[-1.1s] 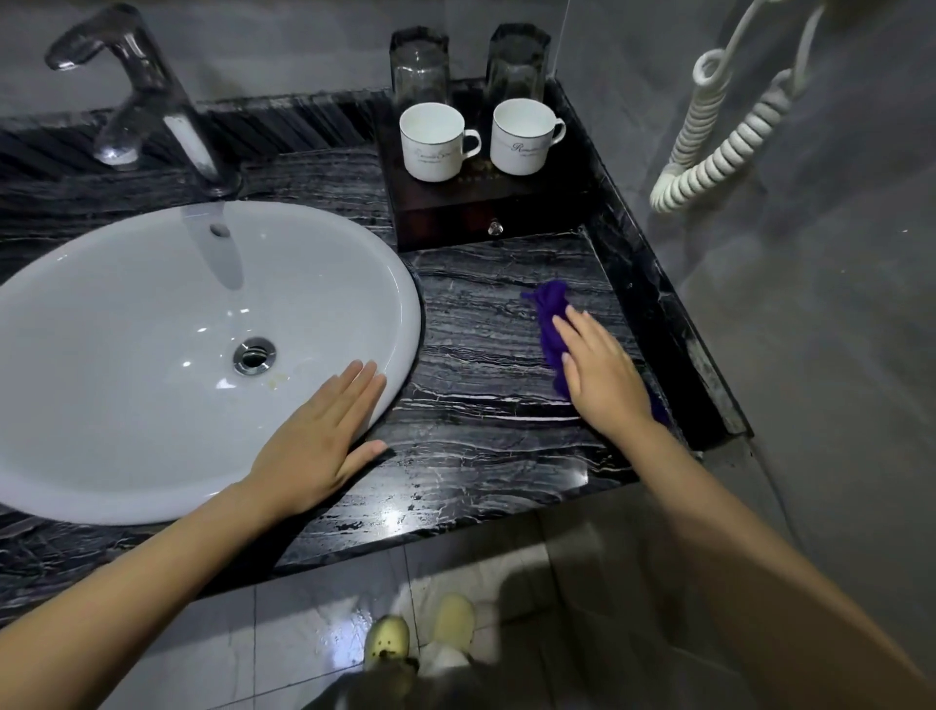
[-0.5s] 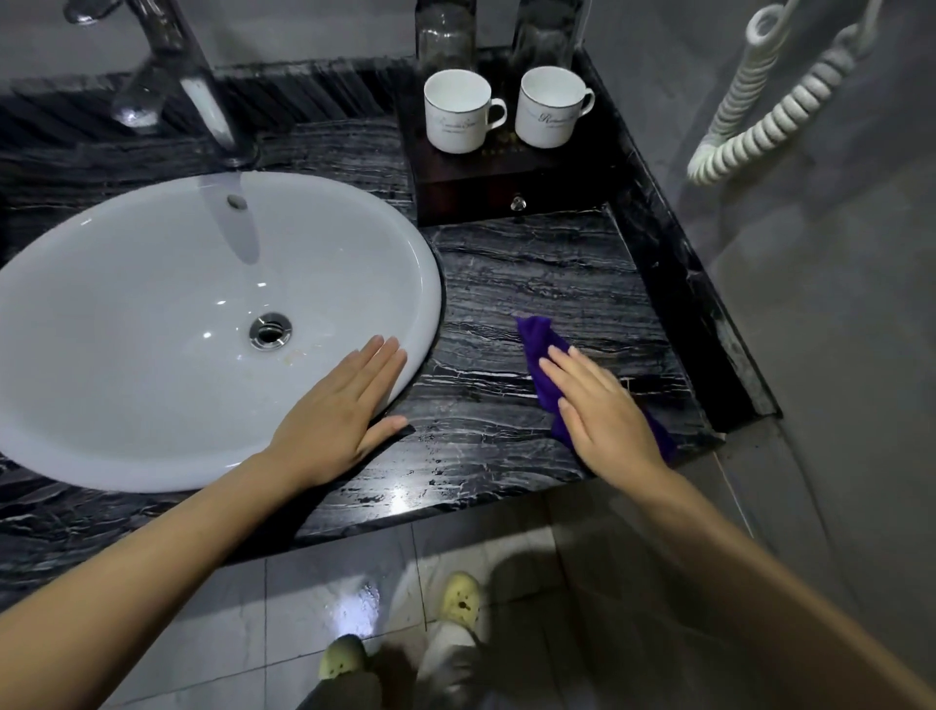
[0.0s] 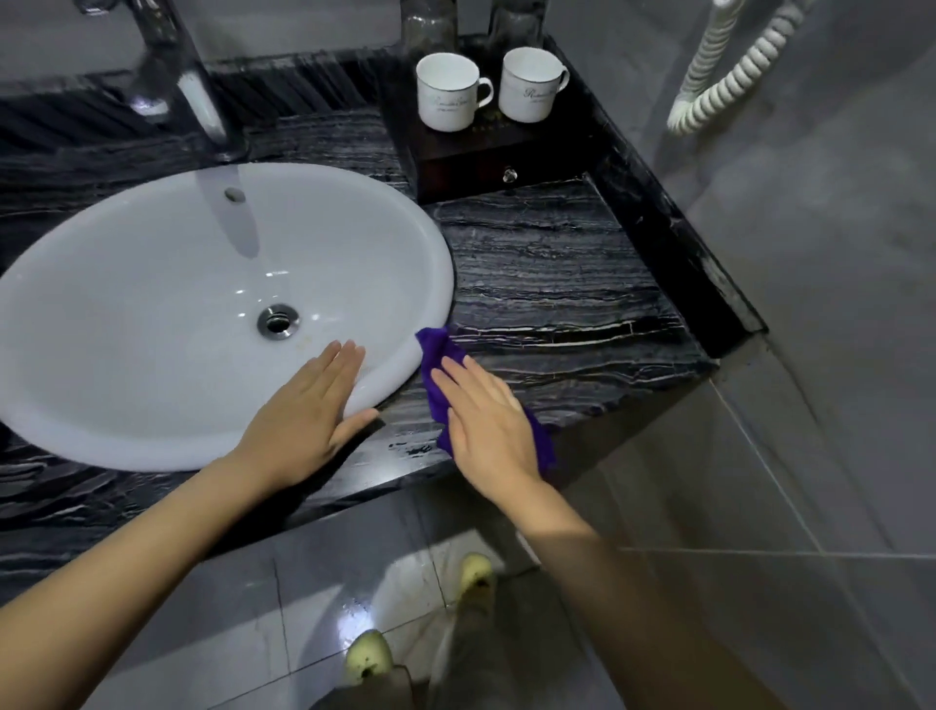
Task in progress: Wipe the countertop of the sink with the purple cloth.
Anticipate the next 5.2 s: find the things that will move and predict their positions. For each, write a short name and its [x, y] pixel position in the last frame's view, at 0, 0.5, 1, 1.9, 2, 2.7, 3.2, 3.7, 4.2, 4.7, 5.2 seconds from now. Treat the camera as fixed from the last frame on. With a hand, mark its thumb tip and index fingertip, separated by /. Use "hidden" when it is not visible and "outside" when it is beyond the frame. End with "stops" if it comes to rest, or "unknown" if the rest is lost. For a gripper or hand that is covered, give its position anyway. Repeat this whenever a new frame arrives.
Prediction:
purple cloth: [465, 401] [403, 447] [298, 499] [100, 507] [88, 499] [237, 450] [173, 470] [95, 553] outside outside outside
left hand: [375, 412]/[356, 343] [294, 452]/[288, 376] [24, 586]/outside outside outside [24, 587]/outside outside [34, 587]/[47, 523] outside outside outside
right hand: [457, 409]/[439, 375] [385, 461]/[375, 416] [276, 522]/[265, 469] [75, 539]/[28, 499] [68, 536]/[18, 498] [223, 457]/[189, 426] [120, 513]/[90, 482] [146, 589]/[134, 539] [7, 607]/[13, 557] outside outside

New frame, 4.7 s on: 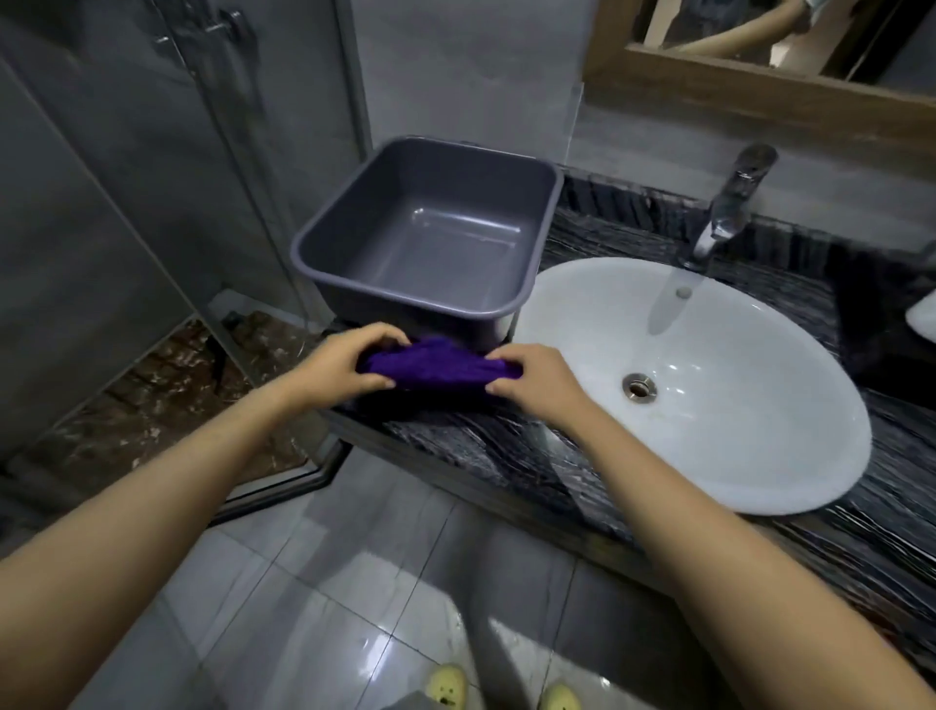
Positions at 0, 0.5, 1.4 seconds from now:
purple cloth: [439, 367] [433, 399] [436, 404]
left hand: [396, 392]/[409, 349] [387, 397]/[395, 366] [421, 432]/[414, 403]
right hand: [487, 389]/[482, 366] [483, 397]/[477, 386] [503, 427]/[464, 405]

